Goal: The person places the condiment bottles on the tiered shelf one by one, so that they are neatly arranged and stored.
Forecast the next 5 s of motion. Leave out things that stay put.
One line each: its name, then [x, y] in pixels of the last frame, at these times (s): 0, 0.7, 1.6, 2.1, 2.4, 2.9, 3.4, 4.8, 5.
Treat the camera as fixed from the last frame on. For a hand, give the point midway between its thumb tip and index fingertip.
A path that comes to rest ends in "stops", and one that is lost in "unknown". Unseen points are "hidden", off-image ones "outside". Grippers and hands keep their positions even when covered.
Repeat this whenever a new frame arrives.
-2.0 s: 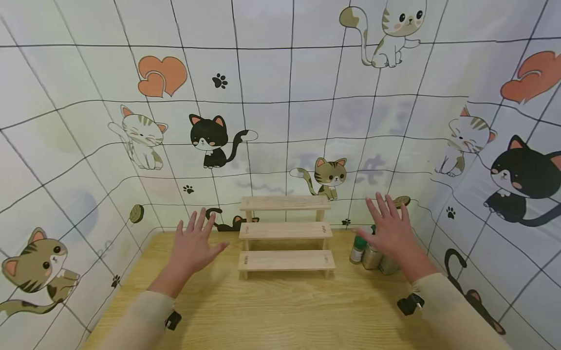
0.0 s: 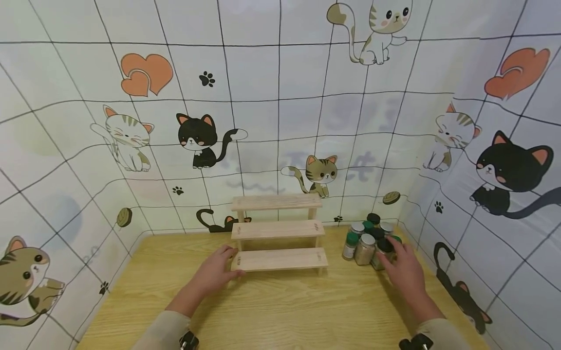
black-capped jar of greenish spice: [380, 255] [381, 259] [375, 239] [349, 224] [329, 214] [302, 195] [271, 184] [246, 190] [246, 190]
right hand: [386, 246] [385, 250] [380, 226] [351, 212] [331, 202] [303, 183] [271, 173] [245, 180] [247, 181]

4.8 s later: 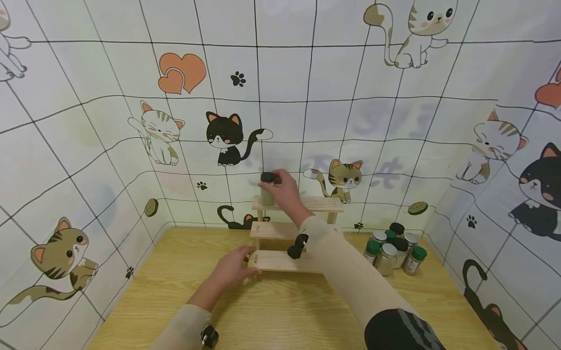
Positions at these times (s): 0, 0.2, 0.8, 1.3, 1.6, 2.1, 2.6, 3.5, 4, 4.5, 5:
silver-capped jar of tan spice: [386, 259] [386, 259] [386, 259] [386, 259] [386, 259] [386, 259] [386, 259] [387, 261] [385, 265] [379, 262] [370, 249]
right hand: [267, 179] [269, 181] [299, 197] [348, 213] [372, 220] [390, 232] [394, 243] [389, 251] [387, 254] [381, 249] [369, 234]

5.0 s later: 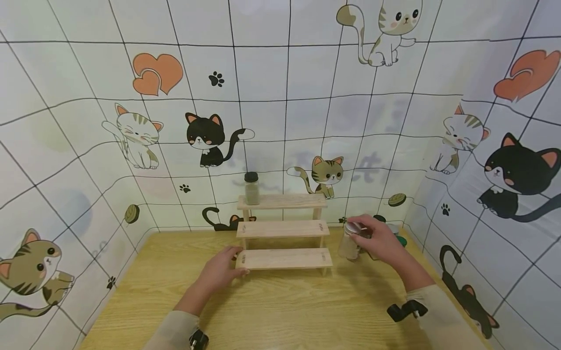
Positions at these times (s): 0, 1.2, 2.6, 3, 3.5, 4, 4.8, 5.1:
silver-capped jar of tan spice: [351, 241] [296, 191] [284, 189] stops
right hand: [351, 228] [298, 179] [286, 177] [293, 177] [317, 187] [343, 208] [356, 236] [355, 241]

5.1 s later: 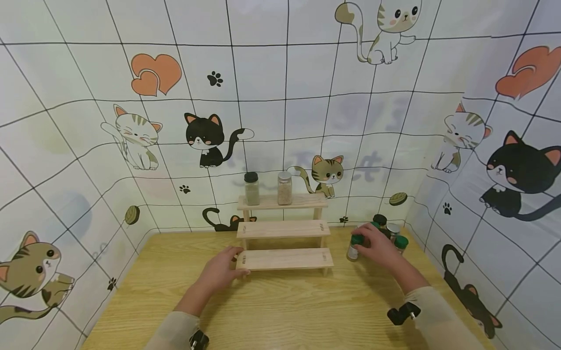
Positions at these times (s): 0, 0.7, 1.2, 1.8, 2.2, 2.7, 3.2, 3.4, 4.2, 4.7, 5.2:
small green-capped labeled bottle: [354, 247] [351, 247] [347, 228] [334, 203] [324, 193] [315, 187] stops
right hand: [356, 241] [353, 238] [350, 217] [338, 193] [328, 183] [317, 177] [315, 177] [315, 178] [328, 189] [357, 206] [378, 220]

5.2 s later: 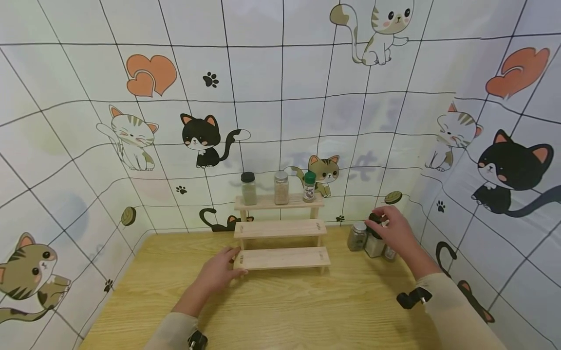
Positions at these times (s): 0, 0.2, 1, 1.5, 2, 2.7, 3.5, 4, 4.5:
black-capped jar of pale spice: [374, 245] [374, 245] [374, 242] [374, 244] [373, 239] [358, 231] [324, 218] [299, 220] [276, 219]
right hand: [373, 218] [377, 223] [378, 233] [377, 233] [377, 226] [362, 217] [326, 205] [300, 207] [276, 207]

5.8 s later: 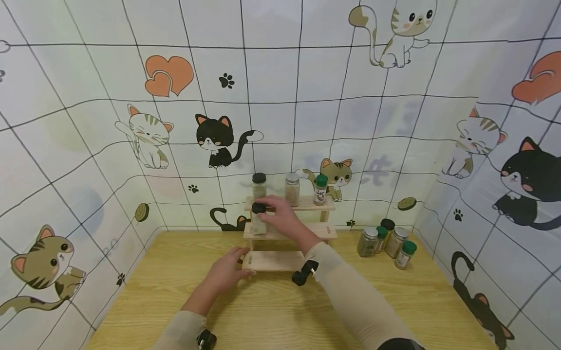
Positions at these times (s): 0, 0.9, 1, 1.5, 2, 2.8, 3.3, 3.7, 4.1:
small green-capped labeled bottle: [405, 255] [405, 255] [405, 255] [405, 255] [405, 255] [405, 255] [406, 254] [402, 256] [387, 248]
right hand: [259, 207] [262, 206] [265, 207] [299, 223] [347, 230] [412, 237] [411, 244] [405, 244] [390, 237]

